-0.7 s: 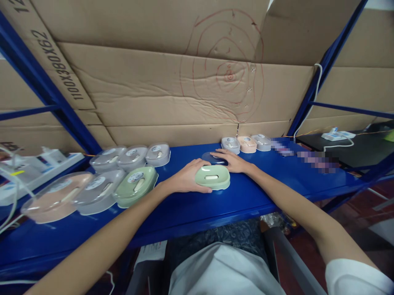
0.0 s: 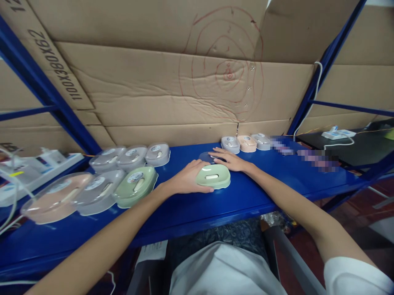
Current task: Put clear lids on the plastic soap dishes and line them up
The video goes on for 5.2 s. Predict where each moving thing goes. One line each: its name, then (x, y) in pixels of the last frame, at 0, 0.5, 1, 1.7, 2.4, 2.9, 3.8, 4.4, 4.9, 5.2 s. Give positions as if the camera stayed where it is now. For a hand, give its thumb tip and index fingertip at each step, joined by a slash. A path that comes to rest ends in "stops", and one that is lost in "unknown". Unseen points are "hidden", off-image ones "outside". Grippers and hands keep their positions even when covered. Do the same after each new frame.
green slotted soap dish tray: (213, 175) (214, 175) (210, 175) (210, 171) (217, 154) (221, 150) (210, 170) (209, 172) stops
white soap dish base: hidden hidden hidden (215, 185) (211, 175) (212, 176) (212, 185) hidden hidden hidden
left hand: (214, 192)/(214, 169) (215, 191)/(213, 166) (208, 192)/(211, 167) (207, 191)/(211, 162) (209, 191)/(206, 151) (208, 189)/(206, 151) (207, 189)/(205, 153) (207, 190)/(208, 157) (207, 189)/(209, 165) (206, 189)/(209, 166)
right hand: (215, 161)/(207, 154) (219, 151)/(210, 147) (210, 189)/(201, 162) (210, 184)/(202, 159) (220, 154)/(217, 149) (225, 143)/(224, 147) (210, 181)/(206, 163) (210, 184)/(204, 167) stops

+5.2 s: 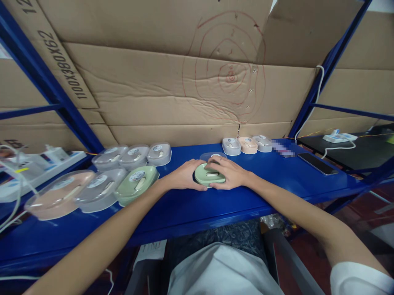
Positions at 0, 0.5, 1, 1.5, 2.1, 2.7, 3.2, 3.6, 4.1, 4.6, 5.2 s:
clear plastic lid: (211, 157) (211, 157) (211, 157) (214, 157) (216, 152) (214, 155) (210, 163) stops
left hand: (207, 190)/(209, 167) (207, 191)/(209, 169) (208, 191)/(209, 170) (207, 193)/(208, 170) (206, 193)/(209, 170) (208, 181)/(204, 157) (208, 180)/(205, 159) stops
right hand: (210, 188)/(204, 170) (210, 188)/(204, 170) (220, 157)/(211, 154) (219, 165)/(213, 158) (217, 157)/(217, 151) (217, 161)/(212, 152) (216, 169)/(211, 157) (215, 173)/(210, 158) (215, 174)/(208, 160) (216, 175)/(205, 161) (217, 176)/(204, 162)

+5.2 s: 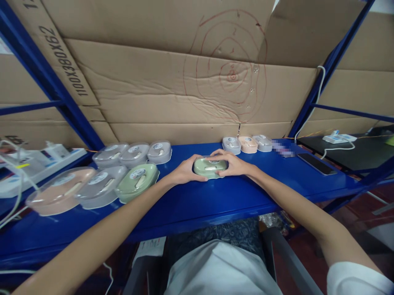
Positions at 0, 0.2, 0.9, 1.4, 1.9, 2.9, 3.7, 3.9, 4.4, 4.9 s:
clear plastic lid: (211, 163) (210, 163) (210, 165) (210, 165) (211, 163) (209, 156) (217, 144) stops
green slotted soap dish tray: (211, 168) (210, 168) (210, 168) (210, 169) (210, 168) (209, 159) (219, 148) stops
left hand: (208, 180)/(206, 160) (208, 180)/(207, 160) (208, 180)/(207, 159) (208, 181)/(207, 159) (210, 180)/(212, 155) (207, 171)/(210, 153) (215, 155)/(216, 144) (217, 154)/(218, 143) stops
right hand: (217, 174)/(205, 161) (217, 175)/(204, 161) (217, 176)/(203, 162) (215, 176)/(204, 160) (216, 162)/(209, 155) (235, 139)/(227, 136) (233, 151)/(240, 136) (236, 149)/(247, 134) (238, 151)/(250, 137) (237, 151)/(250, 137)

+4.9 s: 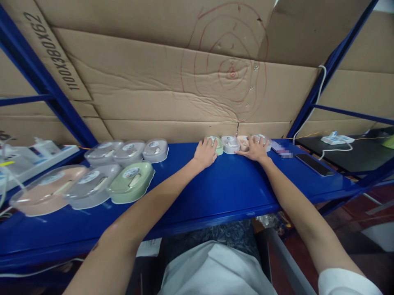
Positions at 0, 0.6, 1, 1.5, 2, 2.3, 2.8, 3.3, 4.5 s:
clear plastic lid: (131, 177) (131, 177) (138, 174) (145, 171) (182, 170) (212, 174) (207, 172) (207, 173) (223, 153)
green slotted soap dish tray: (131, 183) (131, 183) (131, 183) (145, 178) (183, 174) (214, 179) (207, 177) stops
left hand: (217, 154)/(216, 141) (218, 150)/(212, 136) (188, 153)/(176, 147) (154, 175)/(145, 173) (184, 186)/(192, 173) (208, 185)/(224, 174) (208, 188)/(214, 166) (205, 191)/(209, 166) (205, 195)/(205, 153)
right hand: (235, 150)/(248, 137) (235, 151)/(249, 136) (233, 151)/(247, 135) (227, 151)/(239, 135) (223, 147)/(225, 136) (207, 177)/(202, 152) (206, 189)/(203, 156) (208, 191)/(205, 163) (221, 161)/(219, 152)

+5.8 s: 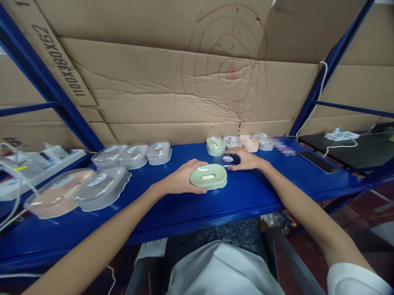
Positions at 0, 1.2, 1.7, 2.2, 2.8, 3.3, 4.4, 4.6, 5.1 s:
green slotted soap dish tray: (208, 176) (209, 175) (209, 176) (208, 175) (209, 172) (218, 150) (231, 142) stops
left hand: (207, 193)/(211, 167) (210, 191)/(213, 165) (210, 191)/(213, 166) (208, 190)/(208, 162) (209, 190)/(201, 152) (210, 191)/(205, 153) (209, 190)/(208, 156) stops
right hand: (228, 170)/(222, 154) (210, 191)/(201, 164) (210, 191)/(201, 165) (209, 188)/(202, 168) (209, 188)/(205, 165) (222, 158)/(219, 150) (246, 134)/(231, 138) (246, 134)/(232, 137) (247, 134)/(234, 136)

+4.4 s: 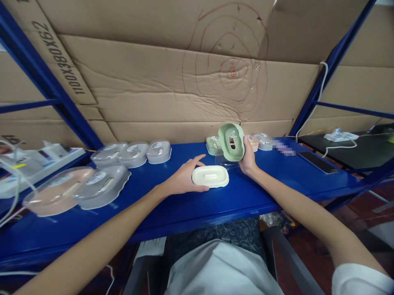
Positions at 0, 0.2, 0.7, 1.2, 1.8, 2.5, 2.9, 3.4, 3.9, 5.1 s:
green slotted soap dish tray: (231, 142) (232, 142) (233, 141) (232, 141) (218, 150) (211, 171) (210, 173) stops
white soap dish base: (210, 176) (210, 176) (210, 176) (210, 176) (210, 177) (210, 187) hidden hidden hidden hidden
left hand: (209, 190)/(208, 155) (209, 189)/(208, 155) (209, 190)/(208, 157) (209, 190)/(208, 158) (209, 194)/(210, 162) (207, 186)/(208, 156) (207, 188)/(210, 161) (205, 189)/(211, 165) (206, 189)/(210, 163) (205, 192)/(209, 167)
right hand: (246, 134)/(231, 138) (246, 134)/(232, 137) (247, 134)/(234, 136) (246, 135)/(233, 137) (223, 159)/(219, 152) (212, 186)/(208, 168) (211, 190)/(208, 171) (210, 191)/(207, 172) (210, 191)/(207, 173) (224, 162)/(222, 156)

